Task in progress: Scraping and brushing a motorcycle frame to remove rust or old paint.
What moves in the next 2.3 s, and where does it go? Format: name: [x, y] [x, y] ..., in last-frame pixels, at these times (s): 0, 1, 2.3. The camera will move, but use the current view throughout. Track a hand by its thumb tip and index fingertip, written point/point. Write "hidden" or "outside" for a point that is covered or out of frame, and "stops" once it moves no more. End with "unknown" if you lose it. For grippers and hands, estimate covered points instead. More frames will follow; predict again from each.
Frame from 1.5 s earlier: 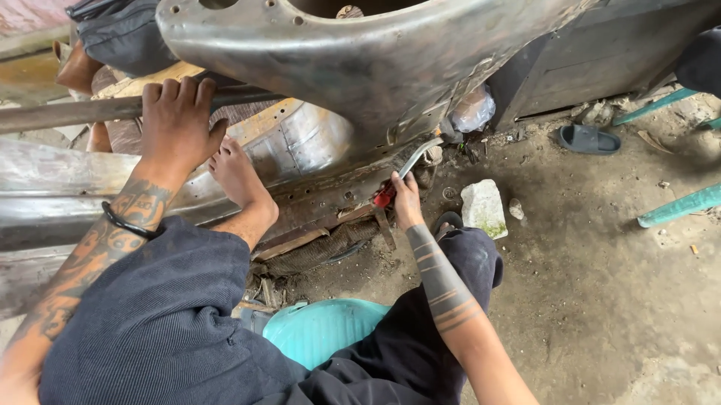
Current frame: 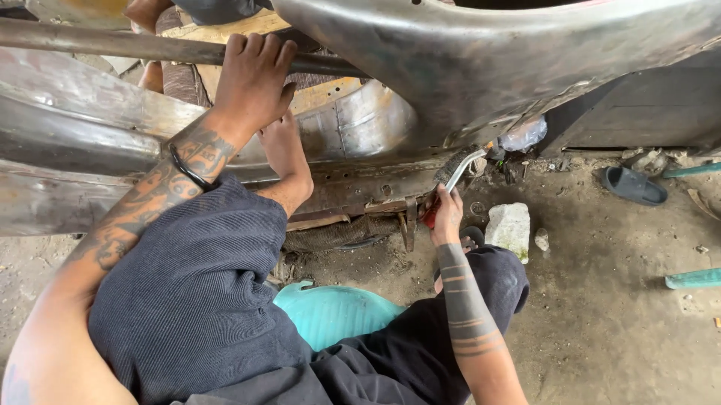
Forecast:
wire brush with red handle: [451, 183] [448, 183] [433, 186]
left hand: [295, 85]/[289, 46] [297, 85]/[287, 46] outside
right hand: [444, 185]/[439, 187] [439, 187]/[447, 187] [425, 189]/[420, 189]

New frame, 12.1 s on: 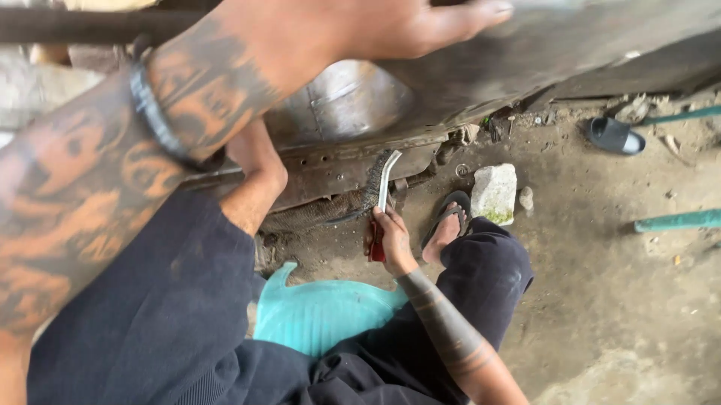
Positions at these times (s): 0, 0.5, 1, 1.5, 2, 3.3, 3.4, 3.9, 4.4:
wire brush with red handle: [381, 204] [361, 201] [412, 184] [414, 173] [405, 171] [398, 163] stops
right hand: [376, 208]/[371, 218] [360, 214]/[353, 204] [402, 194]/[398, 193] [394, 177]/[390, 176] [398, 176]/[392, 167] [394, 165]/[389, 157] [394, 163]/[384, 159] [390, 164]/[380, 160] [390, 164]/[383, 172]

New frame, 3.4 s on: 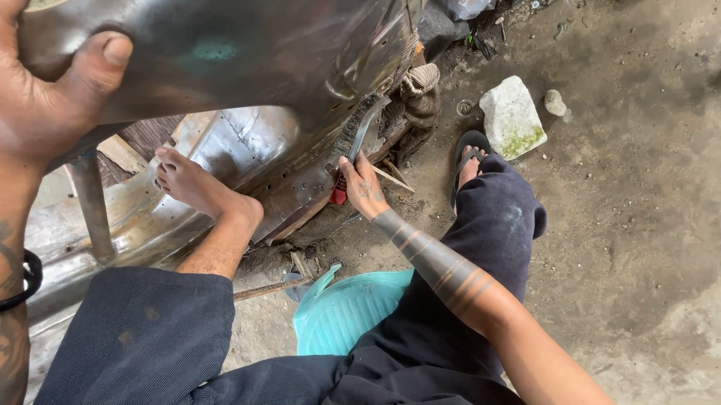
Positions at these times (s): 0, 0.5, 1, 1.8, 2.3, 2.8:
right hand: [342, 156]/[343, 153] [343, 157]/[342, 155] [343, 157]/[346, 166] [346, 160]/[348, 169] [351, 160]/[353, 170] [355, 159]/[354, 168]

